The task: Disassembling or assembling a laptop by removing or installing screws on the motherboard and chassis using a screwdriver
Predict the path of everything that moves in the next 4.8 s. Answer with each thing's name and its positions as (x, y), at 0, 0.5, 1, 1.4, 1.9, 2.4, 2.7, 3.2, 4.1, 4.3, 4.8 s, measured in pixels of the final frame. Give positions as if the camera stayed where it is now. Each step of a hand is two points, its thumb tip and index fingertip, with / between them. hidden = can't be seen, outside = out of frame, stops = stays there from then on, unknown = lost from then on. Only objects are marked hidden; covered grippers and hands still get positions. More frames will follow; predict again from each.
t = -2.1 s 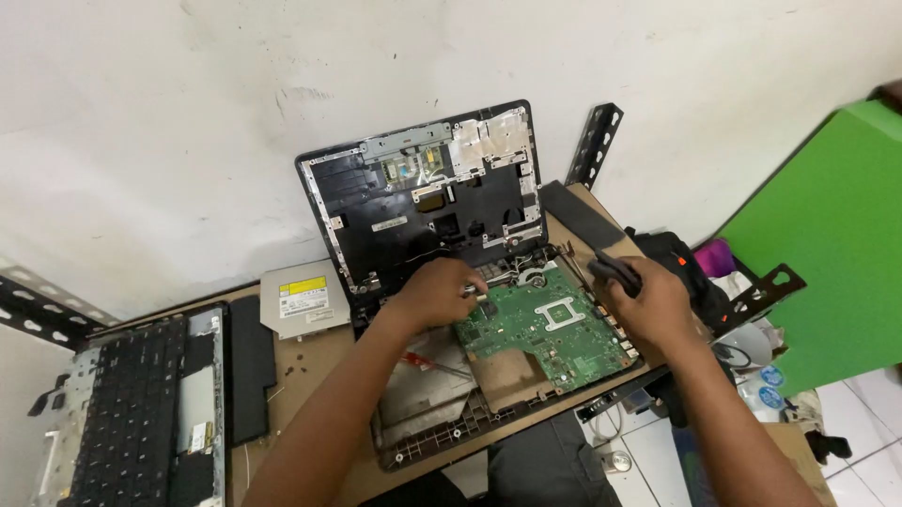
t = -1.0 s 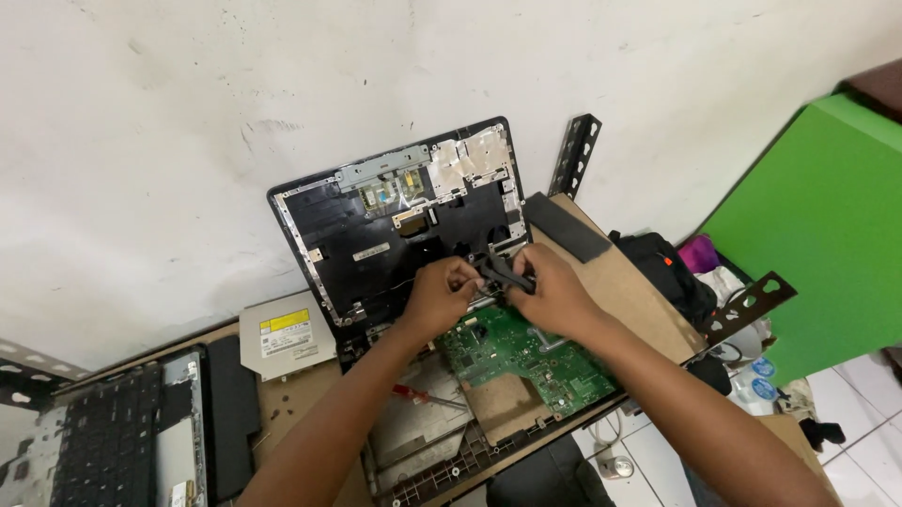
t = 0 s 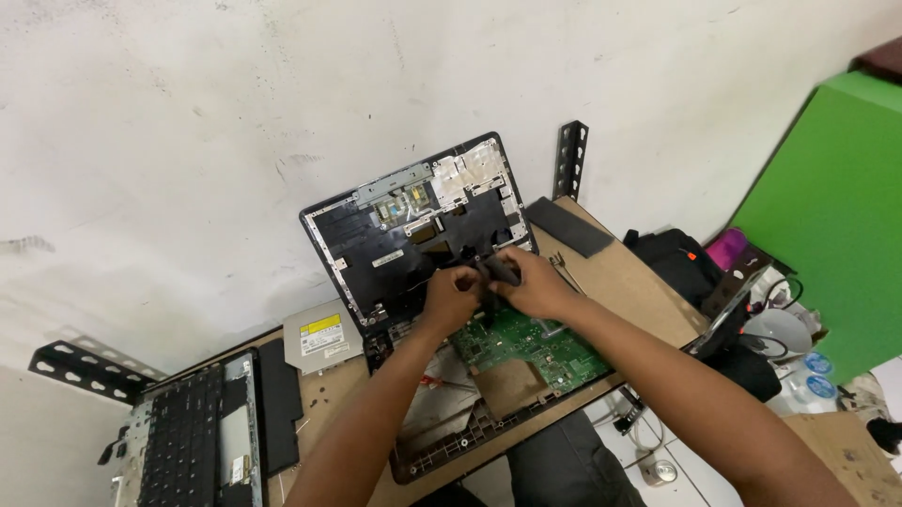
black sandpaper sheet: (496, 272) (497, 281) (503, 279) (503, 294) (504, 289) (505, 287) (501, 287) (497, 284) (493, 289) (493, 287) (501, 287)
right hand: (490, 284)/(494, 268) (498, 288)/(499, 282) (504, 278)/(505, 270) (499, 288)/(505, 286) (506, 277)/(507, 275) (507, 283)/(507, 266) (491, 303)/(495, 273) (502, 293)/(504, 288) (497, 298)/(501, 287) (500, 300)/(501, 286) (505, 296)/(510, 289)

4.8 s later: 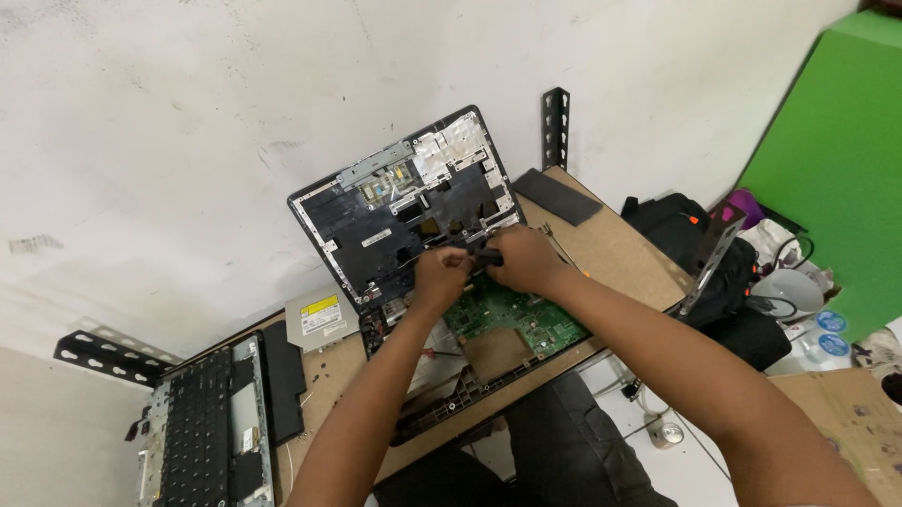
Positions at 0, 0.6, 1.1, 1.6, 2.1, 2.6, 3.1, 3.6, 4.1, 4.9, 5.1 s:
black sandpaper sheet: (485, 258) (549, 191) (557, 202) stops
left hand: (468, 258)/(470, 253) (478, 265)/(480, 259) (449, 281)/(448, 269) (382, 299)/(384, 295) (390, 302)/(391, 298) (400, 307)/(400, 302) (408, 309)/(408, 306) (407, 311)/(408, 311) stops
right hand: (489, 267)/(494, 260) (566, 199)/(567, 189) (560, 222)/(562, 188) (588, 196)/(593, 182) (580, 205)/(584, 183) (579, 204)/(585, 183) (574, 203)/(580, 186) (584, 210)/(594, 190) (592, 199)/(598, 185) (610, 186)/(605, 186) (605, 189)/(601, 187)

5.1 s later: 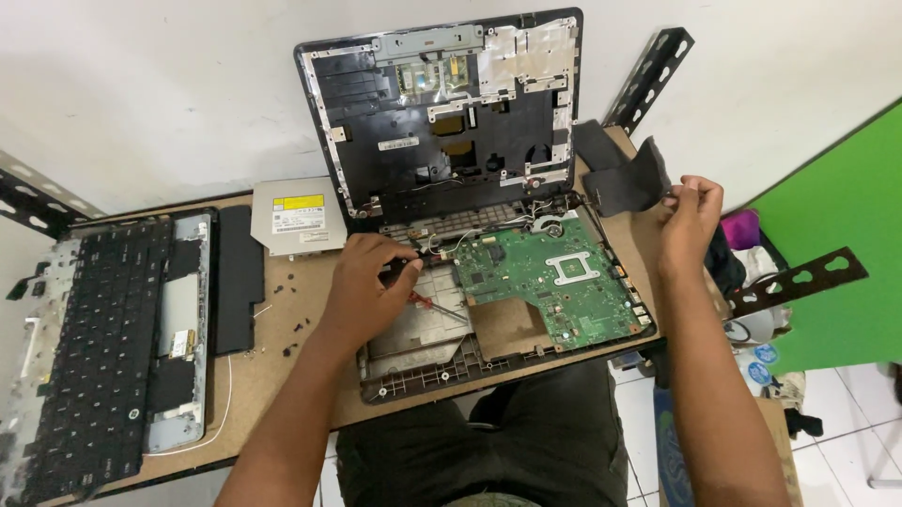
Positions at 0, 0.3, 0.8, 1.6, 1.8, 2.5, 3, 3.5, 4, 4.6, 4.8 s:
black sandpaper sheet: (629, 182) (629, 180) (630, 196) (630, 204) stops
orange and black screwdriver: (617, 265) (617, 265) (617, 265) (617, 265) (617, 265) (617, 265) (617, 265) (617, 265) (617, 265) (629, 290) (636, 291)
left hand: (415, 262)/(417, 259) (414, 262)/(417, 260) (422, 272)/(422, 270) (448, 309)/(430, 256) (448, 310)/(431, 256) (450, 305)/(430, 259) stops
right hand: (690, 183)/(686, 180) (685, 186)/(682, 183) (683, 202)/(680, 198) (679, 208)/(679, 205) (674, 209)/(674, 205) (672, 209)/(669, 204) (672, 208)/(670, 205) (702, 200)/(713, 191) (530, 302)/(520, 269) (638, 301)/(641, 292) (643, 304)/(643, 291)

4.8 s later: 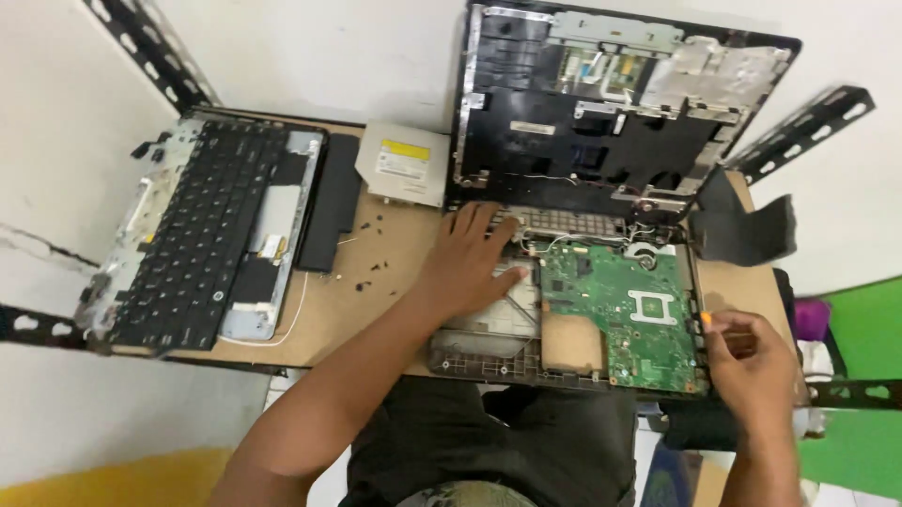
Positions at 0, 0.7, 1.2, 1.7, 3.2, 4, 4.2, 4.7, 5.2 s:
orange and black screwdriver: (706, 317) (717, 318) (740, 331) (735, 347) (745, 355) (749, 355) (749, 353) (747, 352) (762, 348)
left hand: (525, 268)/(513, 224) (528, 267)/(516, 225) (534, 278)/(526, 235) (555, 277)/(558, 241) (596, 329)/(653, 282) (589, 317)/(641, 294) (584, 319)/(638, 287) stops
right hand: (711, 334)/(717, 321) (718, 321)/(725, 325) (737, 342)/(739, 311) (712, 335)/(711, 326) (721, 342)/(724, 333) (729, 344)/(731, 335) (756, 346)/(744, 332) (765, 348)/(744, 333) (748, 342)/(755, 328)

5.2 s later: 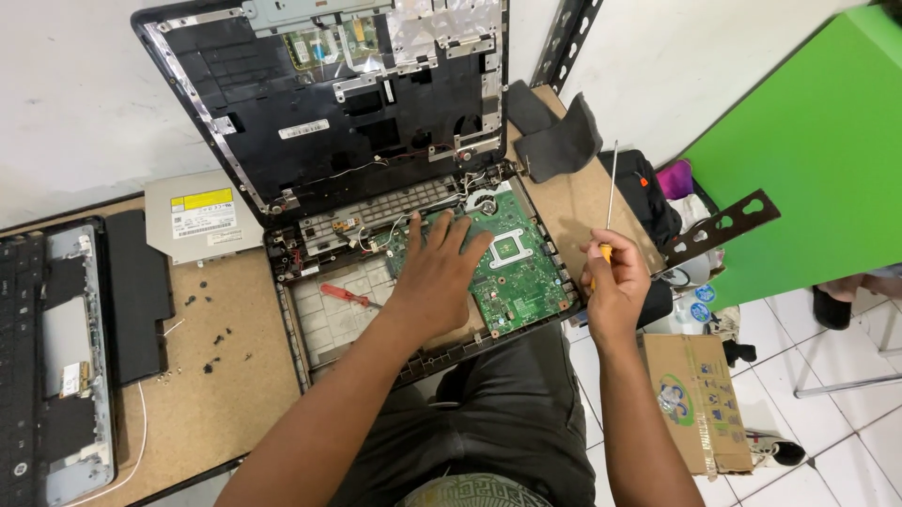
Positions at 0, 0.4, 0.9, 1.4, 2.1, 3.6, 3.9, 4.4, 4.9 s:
orange and black screwdriver: (606, 249) (592, 254) (592, 258) (592, 259) (598, 254) (451, 258) (441, 243) (450, 250) (452, 242)
left hand: (456, 288)/(488, 238) (454, 288)/(487, 233) (476, 298)/(494, 255) (509, 365)/(507, 321) (498, 367)/(495, 321) (481, 356)/(482, 326) stops
right hand: (594, 249)/(595, 234) (574, 255)/(578, 239) (576, 255)/(576, 243) (575, 257)/(576, 246) (582, 255)/(592, 242) (442, 262)/(438, 253) (435, 247)/(431, 238) (440, 253)/(436, 246) (446, 243)/(438, 236)

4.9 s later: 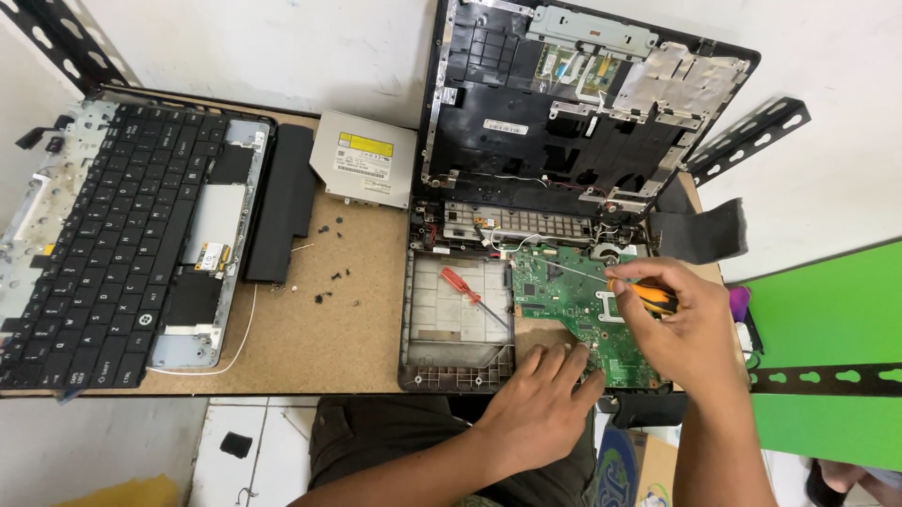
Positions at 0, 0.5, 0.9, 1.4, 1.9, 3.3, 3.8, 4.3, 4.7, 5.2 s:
orange and black screwdriver: (626, 286) (621, 270) (623, 265) (625, 263) (617, 253) (575, 222) (585, 222) (565, 210) (572, 209) (578, 209)
left hand: (583, 400)/(597, 372) (585, 397)/(597, 372) (585, 400)/(598, 372) (584, 397)/(598, 372) (584, 400)/(598, 372) (585, 400)/(599, 375) (584, 410)/(603, 375) (587, 414)/(592, 386) (587, 362)/(586, 334) (534, 242)/(551, 226)
right hand: (619, 285)/(612, 275) (619, 270)/(614, 261) (620, 265)/(626, 250) (630, 258)/(653, 245) (610, 247)/(628, 234) (557, 220)/(567, 220) (568, 220)/(576, 195) (559, 215)/(563, 208) (569, 214)/(579, 188) (575, 210)/(580, 191)

